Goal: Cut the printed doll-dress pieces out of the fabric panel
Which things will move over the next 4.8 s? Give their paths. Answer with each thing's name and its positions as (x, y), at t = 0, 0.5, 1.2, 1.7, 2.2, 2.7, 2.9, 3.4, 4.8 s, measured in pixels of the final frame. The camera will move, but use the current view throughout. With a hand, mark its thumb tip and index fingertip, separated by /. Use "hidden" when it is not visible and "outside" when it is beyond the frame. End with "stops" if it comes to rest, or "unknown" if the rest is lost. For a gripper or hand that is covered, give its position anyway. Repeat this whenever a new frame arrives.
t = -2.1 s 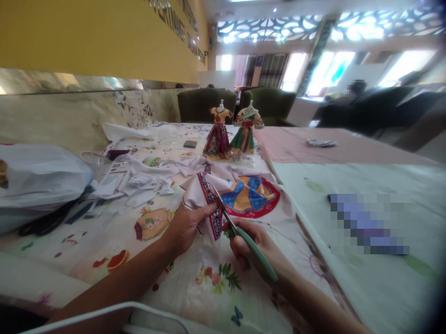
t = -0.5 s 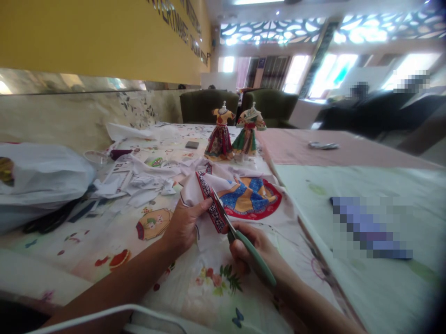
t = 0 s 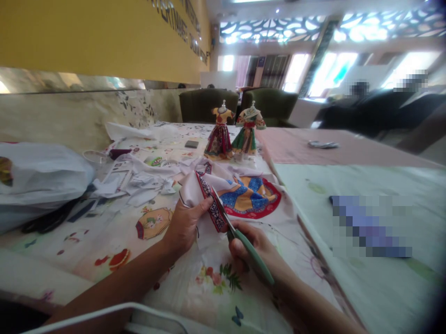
green-handled scissors: (238, 235) (237, 236) (239, 237) (239, 237) (239, 237) (239, 235) (240, 235) (240, 235) (247, 237)
left hand: (218, 197)/(207, 180) (219, 196)/(208, 181) (219, 199)/(211, 185) (220, 199)/(212, 185) (220, 199)/(213, 186) (221, 201)/(213, 187) (221, 202)/(213, 187) (220, 202)/(211, 187) (196, 179)/(210, 186)
right hand: (228, 240)/(222, 233) (228, 240)/(221, 234) (228, 237)/(224, 237) (228, 237)/(224, 238) (227, 237)/(224, 239) (229, 240)/(223, 233) (229, 239)/(224, 234) (229, 238)/(224, 236) (233, 248)/(238, 247)

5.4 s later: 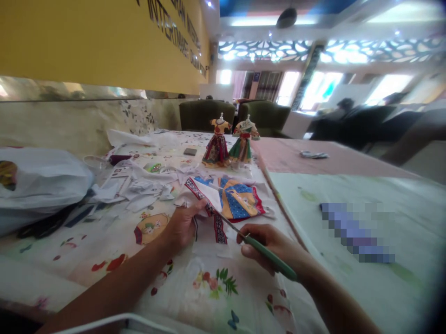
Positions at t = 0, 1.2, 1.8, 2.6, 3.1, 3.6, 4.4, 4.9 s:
left hand: (210, 197)/(208, 194) (217, 205)/(217, 201) (218, 206)/(218, 199) (220, 208)/(218, 206) stops
right hand: (233, 250)/(240, 249) (229, 240)/(232, 241) (235, 243)/(229, 242) (236, 243)/(229, 244) (233, 242)/(230, 242) stops

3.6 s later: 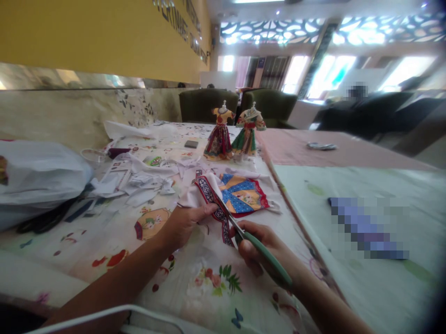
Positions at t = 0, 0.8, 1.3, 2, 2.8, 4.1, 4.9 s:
left hand: (223, 204)/(222, 203) (222, 207)/(222, 199) (222, 206)/(223, 199) (221, 205)/(221, 193) (219, 200)/(217, 189) (220, 201)/(218, 201) (219, 202)/(217, 196)

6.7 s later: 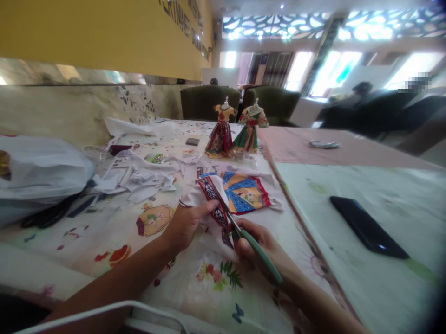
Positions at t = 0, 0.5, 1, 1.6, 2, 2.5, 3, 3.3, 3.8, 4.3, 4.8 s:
left hand: (221, 200)/(218, 187) (223, 201)/(223, 197) (221, 199)/(219, 192) (224, 200)/(218, 183) (224, 200)/(220, 189) (222, 198)/(215, 183) (225, 202)/(219, 186) (223, 203)/(219, 188) (223, 202)/(219, 187) (224, 201)/(216, 182) (224, 201)/(219, 185)

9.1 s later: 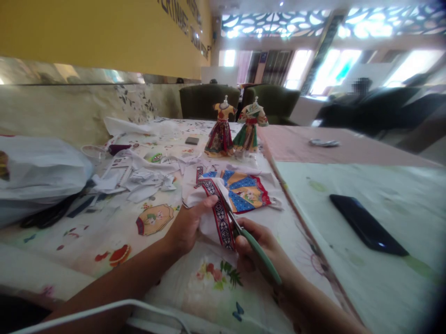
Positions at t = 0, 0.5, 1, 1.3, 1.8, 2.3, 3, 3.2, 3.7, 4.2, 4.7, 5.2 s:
left hand: (218, 194)/(218, 189) (217, 191)/(212, 185) (224, 199)/(219, 186) (222, 201)/(218, 187) (223, 201)/(220, 188) (223, 201)/(221, 188) (223, 202)/(222, 189) (224, 202)/(223, 189) (224, 203)/(223, 190) (223, 200)/(218, 186) (225, 203)/(222, 187) (225, 203)/(223, 188)

